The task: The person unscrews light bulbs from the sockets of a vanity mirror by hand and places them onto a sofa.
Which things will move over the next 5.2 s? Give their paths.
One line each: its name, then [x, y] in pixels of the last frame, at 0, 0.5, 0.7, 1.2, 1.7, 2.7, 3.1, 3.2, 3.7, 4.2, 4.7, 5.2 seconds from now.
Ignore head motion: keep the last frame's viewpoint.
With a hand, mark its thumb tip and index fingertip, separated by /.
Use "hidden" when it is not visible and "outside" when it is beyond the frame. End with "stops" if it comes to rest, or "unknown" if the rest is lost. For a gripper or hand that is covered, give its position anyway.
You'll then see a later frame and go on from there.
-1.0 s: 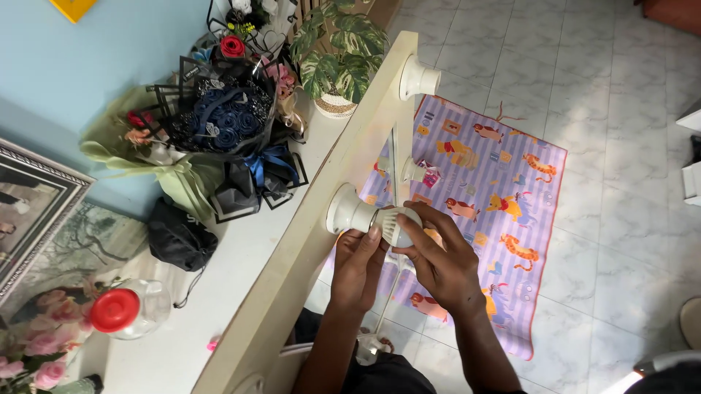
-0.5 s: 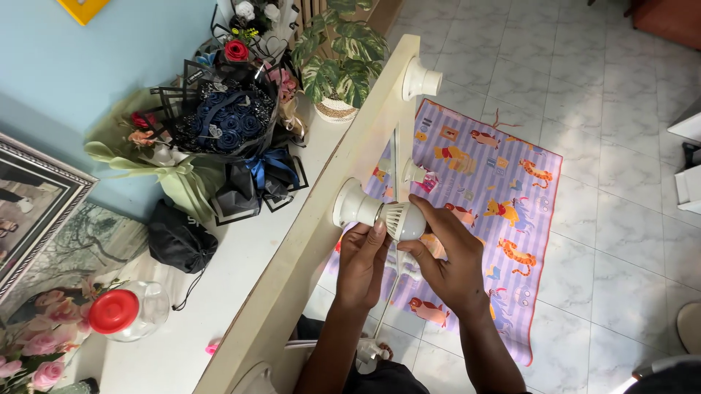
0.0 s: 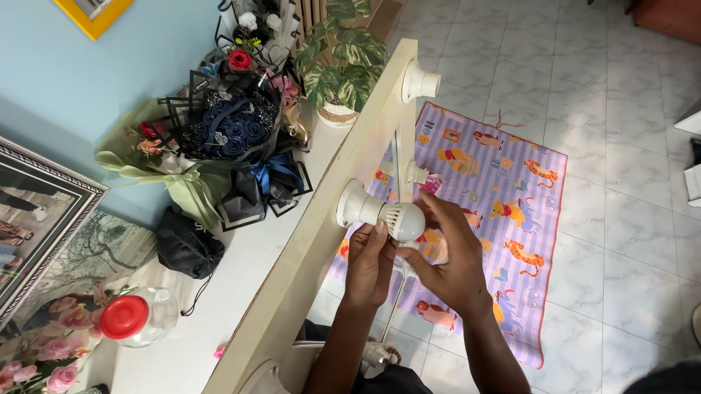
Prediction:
left hand: [379, 225]/[391, 222] [376, 230]/[393, 227] [376, 232]/[393, 227] [378, 229]/[390, 227] [378, 229]/[395, 226] [377, 226]/[395, 219] [380, 226]/[393, 215] [376, 224]/[393, 219] [369, 215]/[399, 206] [368, 218]/[397, 202] [368, 220]/[401, 203] [369, 224]/[397, 214]
right hand: [396, 249]/[422, 196] [401, 254]/[416, 211] [404, 247]/[418, 207] [405, 259]/[423, 204] [399, 249]/[415, 207] [399, 245]/[415, 207] [397, 243]/[415, 199] [398, 241]/[413, 200] [398, 233]/[418, 197] [405, 236]/[429, 193] [405, 246]/[423, 200] [408, 250]/[408, 213]

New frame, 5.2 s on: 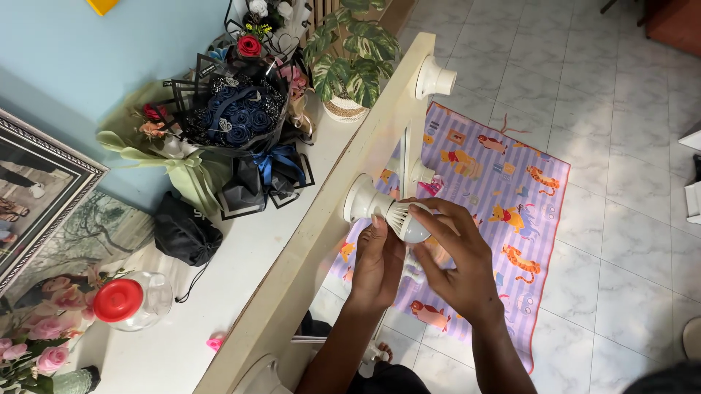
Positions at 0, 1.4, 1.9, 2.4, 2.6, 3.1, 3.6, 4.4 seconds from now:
white LED light bulb: [409, 221] [406, 237] [405, 238] [403, 236] [409, 236] [415, 232] [411, 226] [412, 220]
left hand: [375, 218]/[404, 209] [388, 240]/[405, 223] [381, 240]/[402, 222] [379, 238]/[401, 223] [384, 237]/[405, 218] [387, 236]/[408, 222] [386, 227]/[404, 213] [386, 221]/[401, 221]
right hand: [413, 245]/[414, 208] [408, 261]/[421, 224] [403, 258]/[420, 220] [399, 263]/[421, 217] [403, 259]/[423, 216] [405, 257]/[424, 210] [406, 259]/[439, 200] [405, 241]/[438, 188]

